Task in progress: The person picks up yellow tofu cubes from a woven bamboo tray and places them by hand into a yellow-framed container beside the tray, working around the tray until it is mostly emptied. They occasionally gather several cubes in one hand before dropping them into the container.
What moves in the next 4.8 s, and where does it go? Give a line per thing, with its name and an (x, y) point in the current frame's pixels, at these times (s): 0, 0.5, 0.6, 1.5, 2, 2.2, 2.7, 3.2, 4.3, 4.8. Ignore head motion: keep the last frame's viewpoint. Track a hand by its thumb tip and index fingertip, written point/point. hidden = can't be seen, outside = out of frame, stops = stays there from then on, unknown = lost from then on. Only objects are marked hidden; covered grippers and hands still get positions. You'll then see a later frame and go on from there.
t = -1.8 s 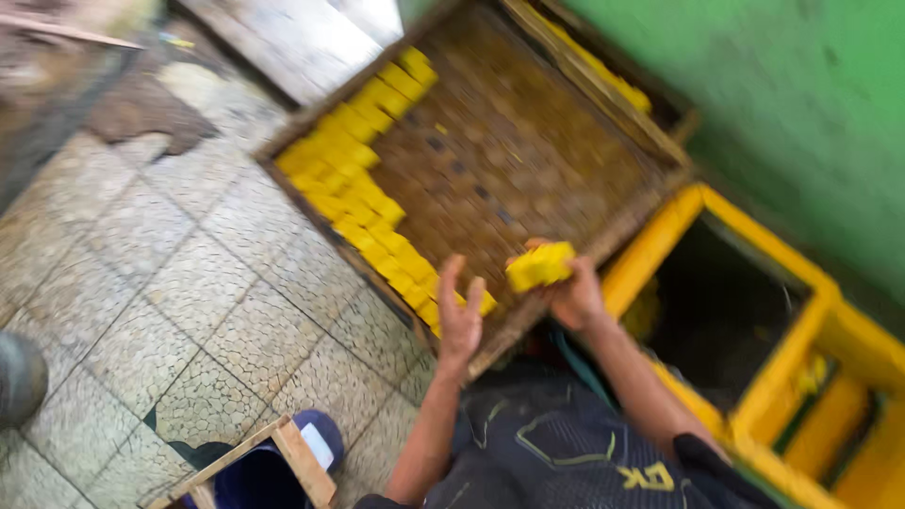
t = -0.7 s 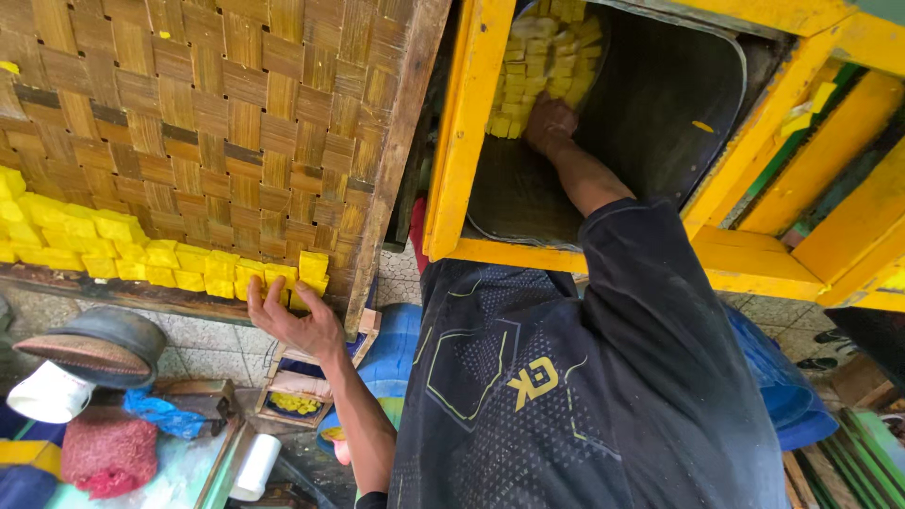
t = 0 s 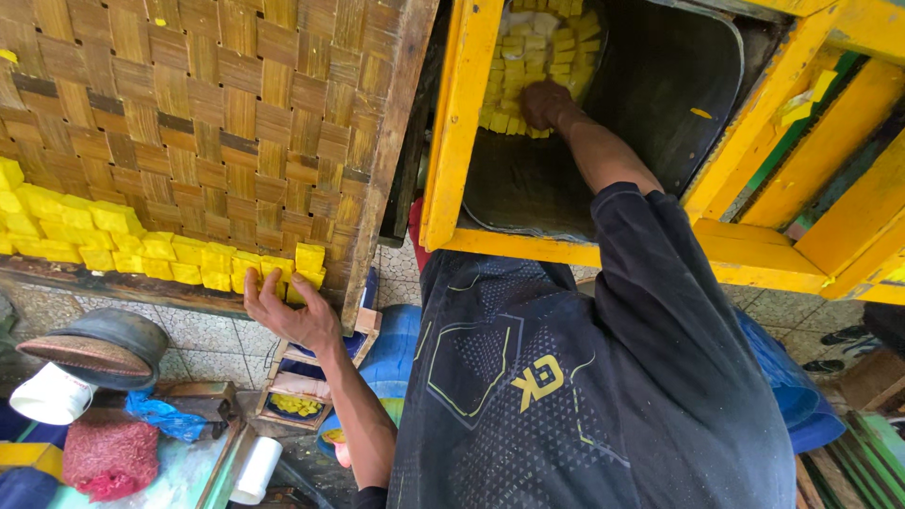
bunch of yellow tofu cubes: hidden hidden hidden hidden (97, 155) (57, 144) outside (230, 263) (149, 326) (364, 195)
left hand: (293, 277)/(275, 274) (292, 274)/(277, 272) (292, 274)/(276, 272) (301, 255)/(280, 246) (276, 249)/(254, 244) (286, 244)/(266, 239) (192, 265)/(183, 251) (206, 272)/(206, 247) (136, 340)/(110, 285) (302, 277)/(243, 247)
right hand: (528, 118)/(532, 117) (528, 129)/(520, 120) (526, 132)/(522, 118) (450, 28)/(460, 10) (111, 160)/(84, 136) (76, 156)/(60, 126) (7, 158)/outside outside (193, 349)/(111, 355) (414, 201)/(344, 156)

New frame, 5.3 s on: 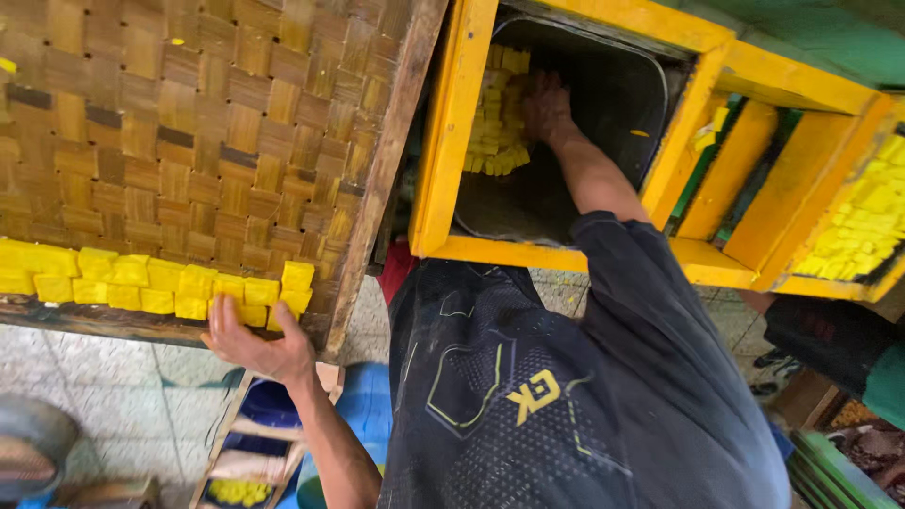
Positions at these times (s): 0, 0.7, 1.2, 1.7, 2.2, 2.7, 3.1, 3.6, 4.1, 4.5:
bunch of yellow tofu cubes: hidden hidden outside outside outside (234, 233) (440, 216) (534, 79) hidden hidden
left hand: (278, 301)/(228, 299) (278, 307)/(245, 293) (269, 279)/(224, 270) (171, 258)/(125, 245) (71, 298)/(38, 284) (203, 240)/(222, 191) (292, 301)/(267, 274) (248, 305)/(202, 303) (247, 301)/(206, 300) (263, 280)/(220, 279)
right hand: (523, 125)/(532, 92) (508, 123)/(514, 111) outside outside outside (257, 271)/(187, 204) (434, 243)/(439, 188) (535, 52)/(532, 58) (539, 85)/(540, 87) (322, 18)/outside

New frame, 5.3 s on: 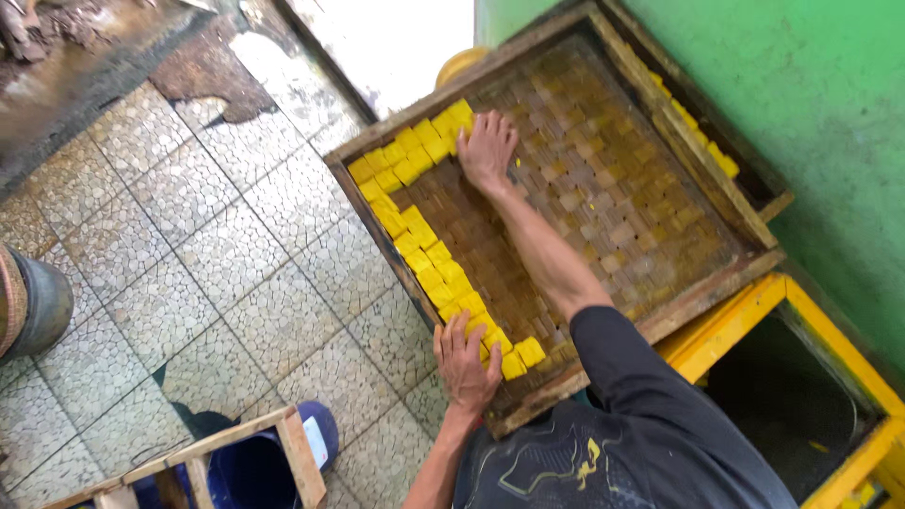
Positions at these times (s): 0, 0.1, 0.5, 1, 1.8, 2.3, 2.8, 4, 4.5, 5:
bunch of yellow tofu cubes: (455, 133) (453, 128) (409, 186) (404, 327) (397, 333) (388, 324) (427, 324) hidden hidden hidden
left hand: (497, 345)/(483, 326) (498, 345)/(484, 326) (400, 272)/(387, 255) (381, 321)/(408, 309) (373, 326)/(394, 315) (365, 322)/(376, 307) (378, 312)/(411, 288) (465, 375)/(453, 352) (481, 375)/(469, 350) (500, 350)/(486, 325)
right hand: (455, 118)/(473, 107) (446, 133)/(463, 116) (410, 208)/(409, 172) (444, 102)/(459, 86) (387, 120)/(409, 116) (372, 202)/(378, 169) (436, 339)/(453, 275) (615, 356)/(637, 332) (689, 386)/(694, 383) (457, 156)/(472, 151)

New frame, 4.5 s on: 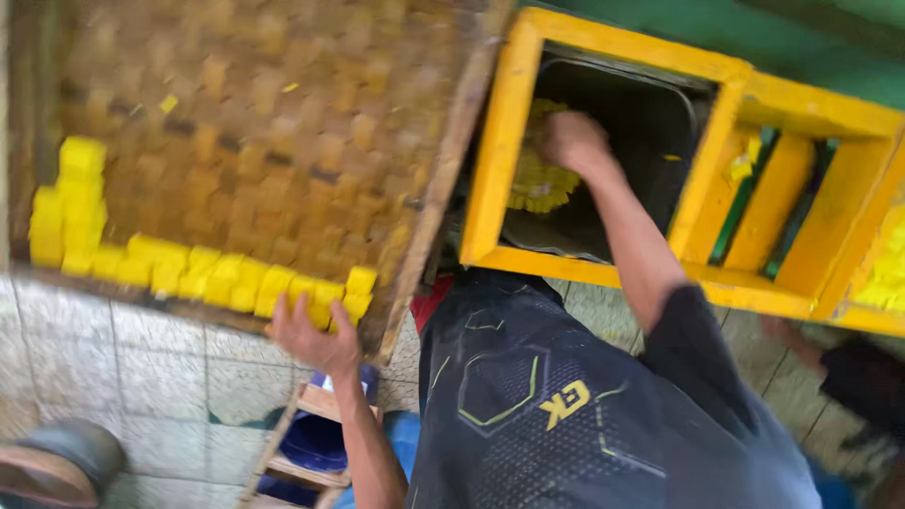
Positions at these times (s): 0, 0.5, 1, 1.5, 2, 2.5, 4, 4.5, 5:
bunch of yellow tofu cubes: (82, 157) (82, 157) (50, 167) (539, 122) (524, 119) hidden hidden hidden hidden
bunch of yellow tofu cubes: hidden hidden hidden hidden hidden hidden (136, 201) (228, 305) (231, 315)
left hand: (336, 302)/(305, 293) (333, 272)/(300, 262) (332, 268)/(302, 260) (334, 295)/(310, 284) (323, 308)/(300, 299) (324, 305)/(303, 296) (188, 317)/(182, 302) (205, 315)/(193, 296) (207, 321)/(213, 302)
right hand: (544, 153)/(551, 145) (78, 128)/(91, 104) (57, 168)/(41, 137) (548, 122)/(529, 117) (492, 119)/(502, 94) (507, 131)/(518, 110) (139, 230)/(122, 190) (78, 164)/(68, 142) (3, 168)/(24, 144)

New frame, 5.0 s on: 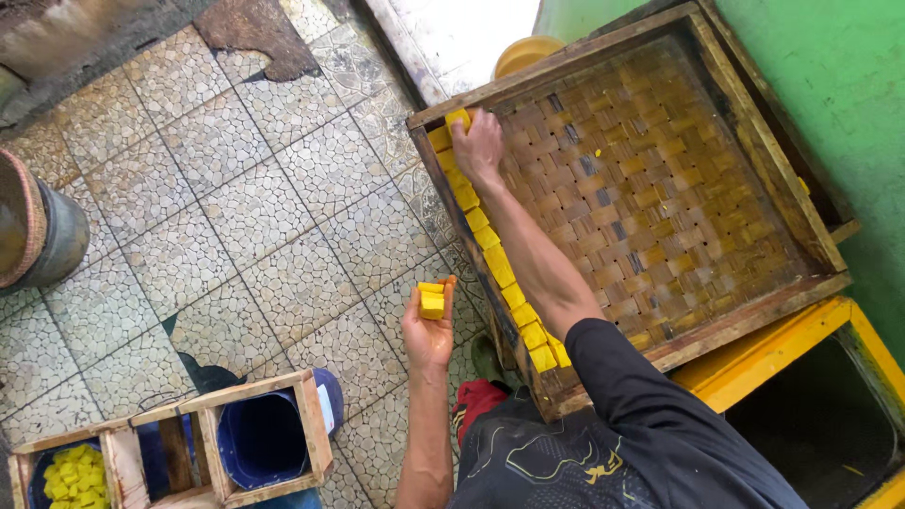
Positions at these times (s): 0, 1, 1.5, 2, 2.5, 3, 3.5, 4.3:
bunch of yellow tofu cubes: (431, 300) (420, 269) (451, 261) (641, 334) (693, 386) hidden hidden hidden
bunch of yellow tofu cubes: hidden (440, 154) (440, 154) (440, 154) (440, 154) (440, 154) (431, 199) (418, 266)
left hand: (414, 288)/(429, 281) (375, 264)/(411, 237) (400, 252)/(442, 226) (547, 320)/(541, 281) (491, 337)/(485, 316) (496, 307)/(490, 282) (437, 142)/(437, 147) (409, 269)/(405, 253)
right hand: (451, 117)/(468, 118) (458, 162)/(468, 145) (459, 290)/(473, 226) (653, 340)/(652, 305) (676, 365)/(708, 357) (664, 355)/(672, 348) (791, 380)/(795, 366) (439, 163)/(435, 151)

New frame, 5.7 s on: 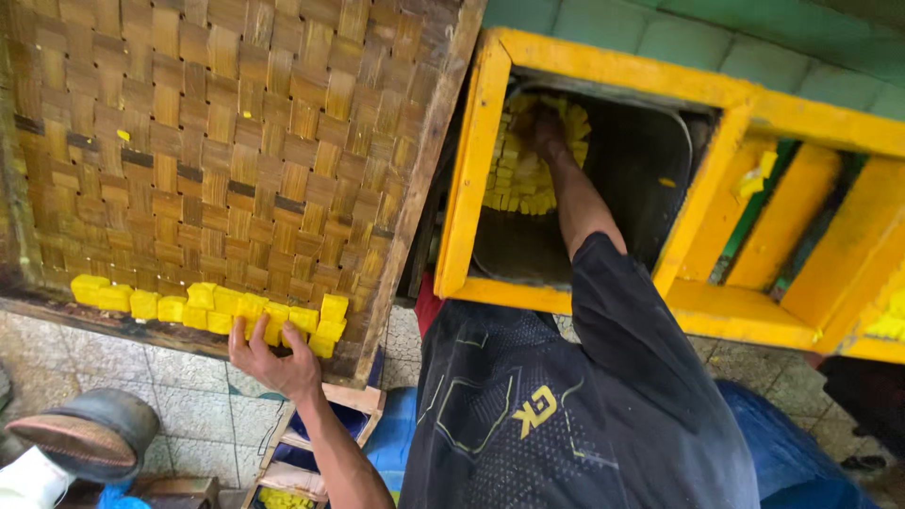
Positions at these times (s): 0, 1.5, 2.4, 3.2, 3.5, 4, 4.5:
bunch of yellow tofu cubes: (96, 291) (57, 251) (160, 336) (156, 345) (179, 343) (192, 338) (186, 343)
left hand: (286, 326)/(265, 319) (87, 241)/(68, 223) (178, 325)/(173, 305) (166, 335)/(157, 300) (192, 326)/(184, 307) stops
right hand: (492, 122)/(501, 97) (484, 86)/(499, 41) (167, 232)/(148, 228) (174, 329)/(112, 316) (226, 232)/(205, 226) (208, 228)/(193, 212) (220, 264)/(195, 255)

